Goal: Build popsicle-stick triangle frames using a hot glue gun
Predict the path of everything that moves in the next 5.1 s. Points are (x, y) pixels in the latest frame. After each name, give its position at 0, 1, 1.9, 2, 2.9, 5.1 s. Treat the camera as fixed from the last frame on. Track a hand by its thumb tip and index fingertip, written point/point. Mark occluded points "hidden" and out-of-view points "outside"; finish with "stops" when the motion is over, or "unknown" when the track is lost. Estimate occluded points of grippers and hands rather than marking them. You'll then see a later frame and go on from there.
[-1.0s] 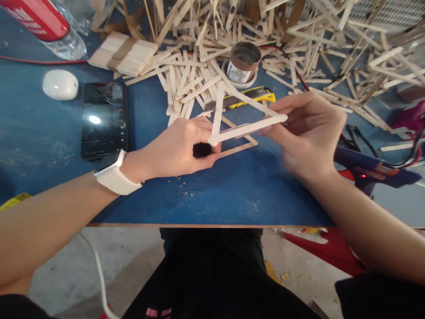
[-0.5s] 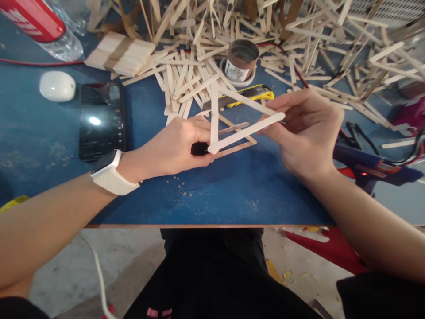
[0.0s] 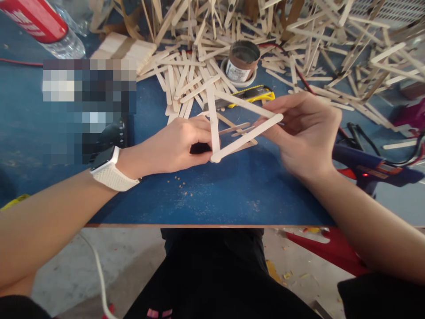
right hand: (254, 126)/(265, 111) (260, 151)/(272, 126) (222, 181)/(208, 165) (222, 181)/(209, 165) (224, 179)/(217, 163) unknown

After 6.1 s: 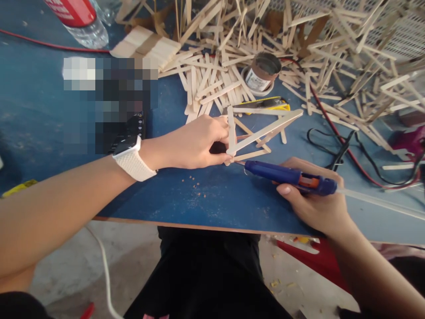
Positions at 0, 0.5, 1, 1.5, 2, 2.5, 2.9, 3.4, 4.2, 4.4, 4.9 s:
right hand: (268, 184)/(277, 183) (268, 180)/(279, 185) (264, 179)/(279, 185) (263, 178)/(280, 186) (262, 179)/(280, 186) (261, 178)/(280, 187) (262, 179)/(281, 186) (266, 178)/(282, 186) (273, 175)/(279, 183) (269, 177)/(280, 185) (265, 180)/(281, 185)

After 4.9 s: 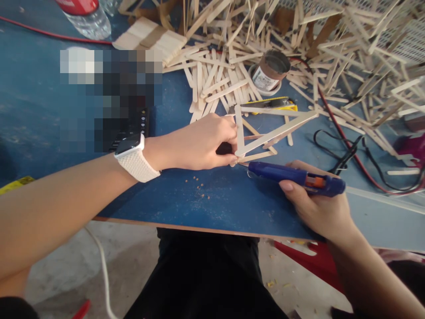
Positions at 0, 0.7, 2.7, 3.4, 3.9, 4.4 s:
blue hot glue gun: (298, 178) (298, 176) (332, 176) (309, 181) (303, 156) (302, 154)
right hand: (273, 183)/(287, 188) (274, 177)/(292, 191) (301, 180)/(302, 179) (288, 184)/(294, 177) (280, 162)/(300, 165) (283, 154)/(303, 171)

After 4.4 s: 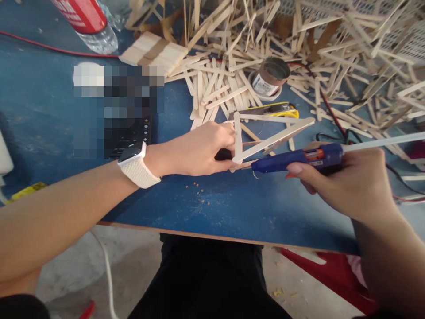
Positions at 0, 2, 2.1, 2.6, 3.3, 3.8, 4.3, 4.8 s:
popsicle-stick triangle frame structure: (262, 136) (260, 137) (259, 138) (261, 139) (259, 141) (261, 145) (262, 148) (261, 148)
blue hot glue gun: (302, 160) (356, 178) stops
left hand: (237, 165)/(235, 167) (234, 165)/(233, 170) (235, 165)/(232, 169) (235, 160)/(235, 169) (235, 161)/(236, 171) (240, 155)/(237, 166) stops
right hand: (282, 161)/(305, 178) (314, 228)/(325, 227) (297, 218)/(296, 216) (256, 175)/(248, 172) (253, 177)/(245, 171) (261, 179)/(252, 174) (265, 180)/(253, 181) (265, 177)/(251, 181)

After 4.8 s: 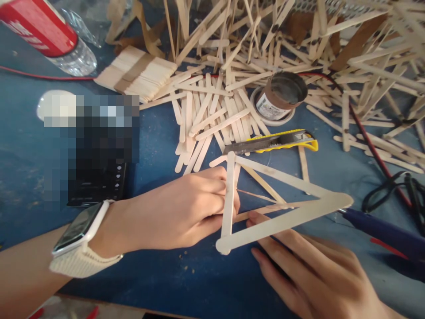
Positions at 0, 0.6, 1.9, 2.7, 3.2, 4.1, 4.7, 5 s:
popsicle-stick triangle frame structure: (267, 203) (269, 208) (273, 212) (274, 213) (278, 217) (262, 194) stops
left hand: (238, 219)/(240, 227) (238, 221)/(236, 227) (237, 216)/(239, 223) (237, 215)/(237, 222) (236, 215)/(239, 229) (232, 224)/(234, 229) (230, 218)/(230, 223) (230, 220)/(231, 227)
right hand: (272, 248)/(253, 244) (267, 253)/(245, 250) (271, 250)/(252, 253) (271, 251)/(251, 250) (285, 260)/(251, 246) (251, 245)/(234, 237) (252, 240)/(239, 236) (252, 240)/(239, 235)

